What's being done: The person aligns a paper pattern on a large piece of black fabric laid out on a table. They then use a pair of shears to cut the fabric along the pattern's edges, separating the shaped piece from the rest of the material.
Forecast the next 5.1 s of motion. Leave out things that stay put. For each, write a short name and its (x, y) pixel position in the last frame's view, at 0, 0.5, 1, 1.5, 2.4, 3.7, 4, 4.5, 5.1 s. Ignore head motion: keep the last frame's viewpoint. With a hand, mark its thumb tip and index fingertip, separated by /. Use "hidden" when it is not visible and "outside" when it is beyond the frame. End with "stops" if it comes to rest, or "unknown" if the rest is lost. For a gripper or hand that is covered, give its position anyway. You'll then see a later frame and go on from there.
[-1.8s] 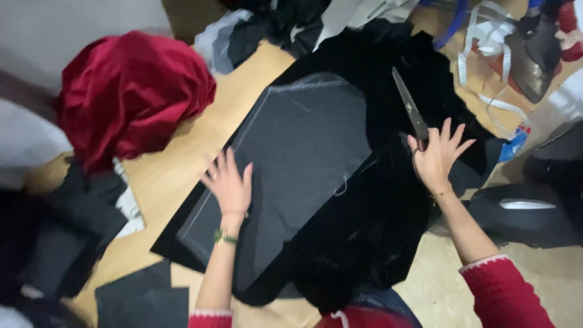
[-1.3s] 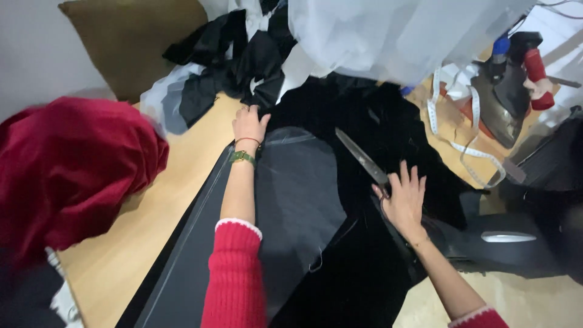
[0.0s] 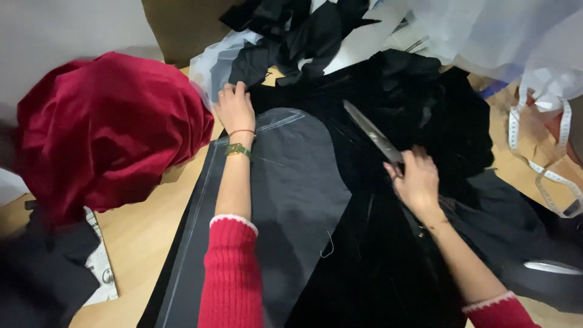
large tailor's shears: (385, 148) (402, 150) (395, 209) (422, 199) (361, 137) (363, 112) (366, 148) (385, 247) outside
large black velvet fabric: (369, 205) (374, 216) stops
left hand: (249, 96)/(242, 91) (256, 201)/(238, 179) (242, 253)/(218, 234) (249, 258)/(226, 239) (243, 134)/(234, 132) (312, 140)/(302, 114) (301, 142)/(288, 117) (242, 167)/(220, 145) outside
right hand: (385, 164)/(401, 161) (399, 168)/(415, 165) (400, 233)/(413, 225) (423, 227)/(436, 224) (360, 155)/(372, 144) (370, 133)/(382, 120) (368, 168)/(380, 153) (389, 274)/(396, 258) outside

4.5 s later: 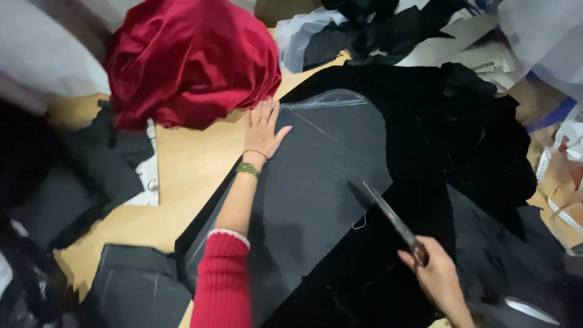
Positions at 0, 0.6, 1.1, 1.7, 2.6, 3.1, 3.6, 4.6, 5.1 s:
large tailor's shears: (404, 231) (379, 301) (354, 304) (356, 300) (353, 298) (357, 302) (354, 307) (367, 322) (367, 315)
dark gray chalk-marked bodice piece: (137, 296) (137, 296) outside outside stops
left hand: (290, 128)/(277, 102) (246, 297)/(224, 271) (193, 318)/(170, 294) (180, 275)/(172, 256) (177, 288)/(165, 267) outside outside outside outside
right hand: (401, 254)/(411, 244) (374, 326)/(383, 314) outside/(360, 321) (351, 324)/(362, 317) (348, 324)/(361, 318) (346, 326)/(360, 319) outside/(358, 321) outside outside/(376, 327)

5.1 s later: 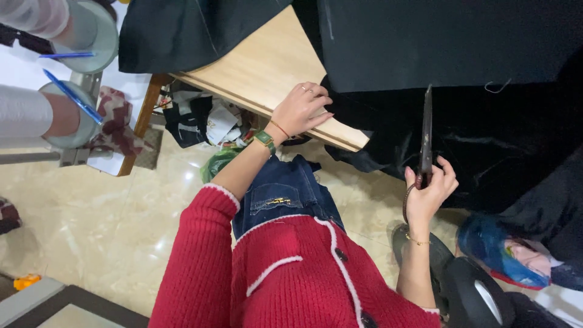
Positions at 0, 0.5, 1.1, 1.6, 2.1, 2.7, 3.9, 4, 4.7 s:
large tailor's shears: (425, 155) (425, 155) (392, 154) (352, 141) (337, 142) (353, 161) (338, 150) (339, 147) (333, 144)
left hand: (333, 113)/(331, 102) (331, 114)/(331, 104) (326, 107)/(326, 104) (315, 105)/(315, 103) (308, 112)/(314, 108) (305, 107)/(310, 107) (342, 101)/(375, 88) (337, 102)/(369, 90) (305, 105)/(342, 88)
right hand: (406, 169)/(423, 168) (405, 169)/(422, 169) (369, 161)/(385, 165) (329, 137)/(340, 147) (319, 133)/(328, 143) (338, 144)/(341, 153) (326, 131)/(327, 139) (326, 130)/(326, 137) (323, 127)/(322, 134)

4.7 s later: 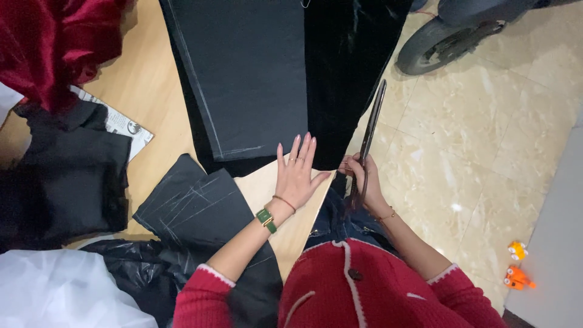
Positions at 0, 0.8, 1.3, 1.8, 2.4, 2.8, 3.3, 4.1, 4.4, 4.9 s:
large tailor's shears: (366, 146) (363, 211) (362, 214) (355, 213) (341, 204) (338, 203) (337, 205) (330, 194) (327, 191) (326, 191)
left hand: (332, 173)/(317, 139) (323, 176)/(317, 156) (320, 171)/(315, 153) (316, 162)/(316, 158) (315, 163)/(316, 160) (316, 163)/(317, 160) (316, 163)/(316, 160) (312, 161)/(312, 159) stops
right hand: (350, 156)/(353, 156) (375, 230)/(358, 230) (383, 213)/(356, 236) (373, 210)/(349, 235) (353, 206)/(333, 221) (347, 211)/(331, 223) (346, 210)/(330, 224) (338, 199)/(321, 211) (336, 195)/(317, 207) (333, 197)/(315, 209)

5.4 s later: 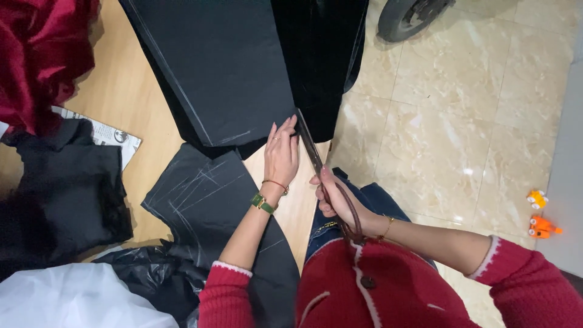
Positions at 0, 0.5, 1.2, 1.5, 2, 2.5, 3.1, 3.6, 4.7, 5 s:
large tailor's shears: (318, 164) (305, 149) (303, 137) (299, 129) (299, 128) (294, 112) (294, 108) (291, 96) (284, 69) (281, 55)
left hand: (296, 138)/(296, 136) (294, 138)/(295, 137) (291, 138)/(292, 136) (289, 138)/(290, 137) (287, 138)/(289, 136) (285, 136)/(287, 134) (283, 135)/(285, 133) (283, 135)/(284, 133) (278, 133)/(281, 132) (278, 133)/(280, 133)
right hand: (325, 166)/(311, 184) (310, 155)/(297, 170) (305, 142)/(295, 158) (299, 137)/(291, 151) (297, 134)/(291, 150) (291, 116)/(286, 134) (290, 111)/(286, 132) (286, 99)/(284, 120) (279, 70)/(279, 96) (272, 53)/(272, 83)

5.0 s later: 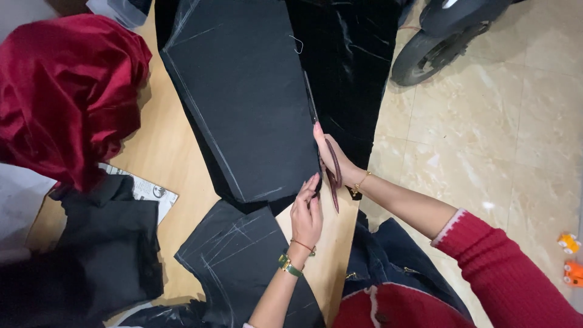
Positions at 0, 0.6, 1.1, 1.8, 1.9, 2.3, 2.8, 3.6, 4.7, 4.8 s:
large tailor's shears: (316, 123) (315, 114) (311, 106) (307, 89) (308, 88) (304, 71) (306, 69) (307, 71) (307, 61) (307, 61)
large black velvet fabric: (341, 58) (341, 58) (341, 58) (341, 58) (341, 58) (341, 58) (341, 58) (340, 16) stops
left hand: (314, 197)/(316, 197) (310, 196)/(313, 196) (308, 198)/(311, 196) (308, 197)/(312, 194) (308, 197)/(311, 193) (308, 196)/(312, 192) (309, 196)/(311, 195) (372, 151)/(376, 146) (358, 121)/(356, 122) (358, 121)/(356, 122)
right hand: (310, 124)/(305, 146) (312, 114)/(308, 140) (310, 104)/(309, 133) (306, 86)/(307, 116) (307, 87)/(309, 114) (304, 70)/(309, 104) (305, 66)/(308, 94) (305, 68)/(304, 92) (306, 58)/(302, 84) (306, 58)/(303, 84)

